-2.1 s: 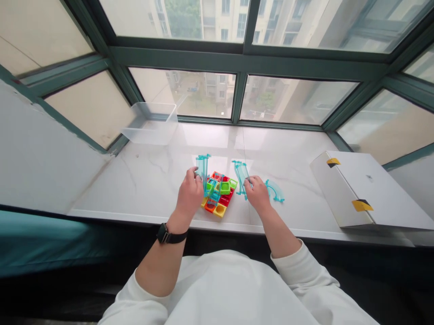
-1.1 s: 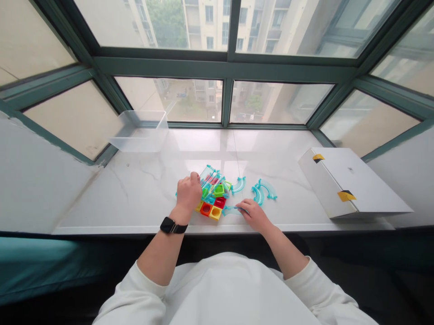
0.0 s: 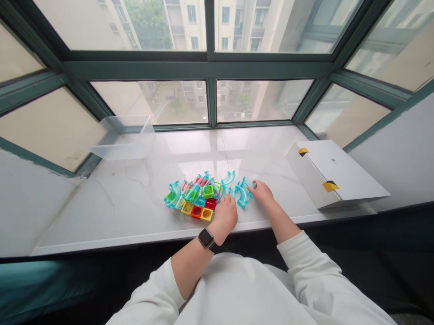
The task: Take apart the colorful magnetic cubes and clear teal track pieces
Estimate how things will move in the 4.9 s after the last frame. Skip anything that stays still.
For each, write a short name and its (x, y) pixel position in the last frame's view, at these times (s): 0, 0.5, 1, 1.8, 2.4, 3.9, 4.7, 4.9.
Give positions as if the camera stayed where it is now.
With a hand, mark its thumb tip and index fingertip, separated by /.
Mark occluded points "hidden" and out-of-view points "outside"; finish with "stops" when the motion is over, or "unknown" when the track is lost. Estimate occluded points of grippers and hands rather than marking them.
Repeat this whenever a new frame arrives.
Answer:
curved teal track piece: (245, 189) (236, 189) (237, 188) (239, 186) (231, 197) (221, 194) (222, 191) (223, 191)
curved teal track piece: (241, 195) hidden hidden hidden (225, 200) (217, 198) stops
left hand: (233, 208)/(234, 201) (236, 203)/(234, 204) (233, 198)/(236, 195) (233, 197)/(238, 191) (171, 214)/(162, 203) (167, 192)/(163, 184) (159, 189)/(166, 188) (160, 189)/(166, 188)
right hand: (248, 187)/(253, 182) (236, 187)/(238, 183) (237, 188)/(239, 182) (242, 187)/(241, 183) (231, 198)/(226, 193) (220, 191)/(219, 183) (225, 187)/(224, 182) (226, 187)/(224, 182)

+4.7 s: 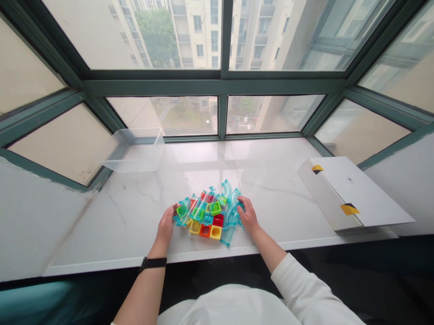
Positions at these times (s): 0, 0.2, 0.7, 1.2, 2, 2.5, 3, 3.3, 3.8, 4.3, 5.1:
straight teal track piece: hidden hidden hidden (206, 207) (206, 207) (206, 207) (207, 220) (207, 216) (255, 221) (267, 202) (250, 195)
straight teal track piece: hidden hidden hidden (199, 208) (199, 208) (198, 209) (198, 219) (197, 221) (206, 221) (207, 218) (208, 217)
left hand: (172, 208)/(178, 204) (173, 207)/(178, 204) (173, 211)/(176, 207) (198, 247)/(193, 262) (205, 223)/(199, 217) (198, 221)/(197, 221) (194, 231)/(194, 233) (196, 235)/(197, 232) (207, 232)/(209, 229) (207, 234)/(209, 227) (206, 232)/(207, 223)
right hand: (239, 206)/(237, 199) (239, 206)/(237, 199) (236, 210)/(235, 203) (254, 216)/(253, 211) (252, 219)/(249, 217) (251, 221)/(248, 219) (209, 224)/(211, 223) (213, 220)/(217, 229) (258, 222)/(255, 223) (268, 207)/(268, 197) (252, 206)/(250, 202)

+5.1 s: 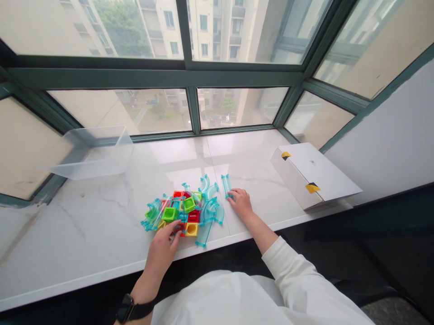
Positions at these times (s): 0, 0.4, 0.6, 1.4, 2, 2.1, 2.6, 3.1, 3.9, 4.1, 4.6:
straight teal track piece: (182, 215) (182, 215) (183, 215) (193, 225) (186, 231) (187, 231) (189, 230) (193, 229) (202, 238) (208, 243) (201, 229)
left hand: (180, 231)/(181, 222) (180, 232)/(180, 222) (181, 233)/(182, 223) (193, 235)/(183, 217) (187, 227)/(177, 215) (186, 225)/(178, 217) (183, 225)/(178, 220) (177, 224)/(178, 226) (187, 226)/(192, 221) (194, 227)/(196, 224) (184, 221)/(184, 220)
right hand: (229, 198)/(227, 194) (232, 197)/(228, 193) (233, 197)/(228, 193) (195, 237)/(195, 238) (203, 241)/(202, 246) (203, 241)/(202, 245) (203, 239)/(205, 246) (208, 235)/(208, 241) (204, 228)/(205, 236) (198, 233)/(202, 234) (210, 224)/(208, 221)

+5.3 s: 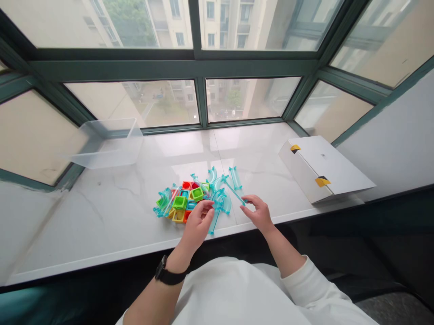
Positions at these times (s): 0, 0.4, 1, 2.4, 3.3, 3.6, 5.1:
straight teal track piece: (233, 190) (250, 181) (239, 174) stops
left hand: (214, 208)/(214, 203) (238, 193)/(241, 189) (240, 197)/(242, 191) (239, 197)/(241, 193) (234, 188)/(236, 185) stops
right hand: (242, 206)/(241, 200) (254, 193)/(253, 187) (239, 182)/(239, 179) (240, 183)/(237, 180) (239, 187)/(237, 183) (240, 188)/(237, 181) (243, 187)/(237, 185)

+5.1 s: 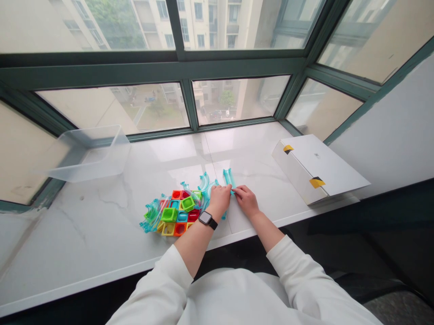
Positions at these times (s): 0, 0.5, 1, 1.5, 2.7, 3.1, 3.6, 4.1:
straight teal track piece: (159, 212) (159, 212) (159, 212) (159, 212) (159, 212) (159, 211) (148, 203) (211, 198)
left hand: (228, 192)/(230, 192) (229, 193)/(230, 192) (237, 207)/(236, 203) (268, 264)/(258, 259) (154, 217)/(154, 215) (153, 217)/(150, 214) (144, 214)/(147, 214) (212, 210)/(207, 194)
right hand: (237, 193)/(231, 191) (238, 193)/(232, 190) (237, 194)/(235, 189) (219, 176)/(216, 169) (219, 197)/(215, 194) (225, 213)/(221, 211) (222, 221)/(218, 218) (219, 219)/(216, 210)

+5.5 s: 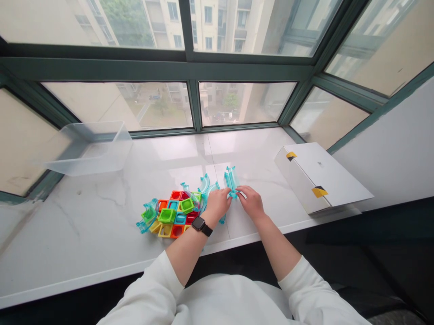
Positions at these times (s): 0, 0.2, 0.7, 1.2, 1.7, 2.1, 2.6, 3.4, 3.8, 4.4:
left hand: (230, 198)/(231, 192) (231, 196)/(231, 192) (231, 195)/(230, 194) (231, 195)/(230, 195) (230, 195)/(230, 195) (230, 196)/(230, 195) (221, 218)/(222, 216) (148, 231)/(137, 224) (151, 226)/(144, 216) (146, 220)/(140, 213)
right hand: (238, 192)/(235, 190) (238, 193)/(234, 191) (238, 194)/(234, 192) (237, 194)/(233, 192) (237, 194)/(233, 192) (238, 195)/(233, 192) (247, 209)/(245, 206) (234, 215)/(231, 216) stops

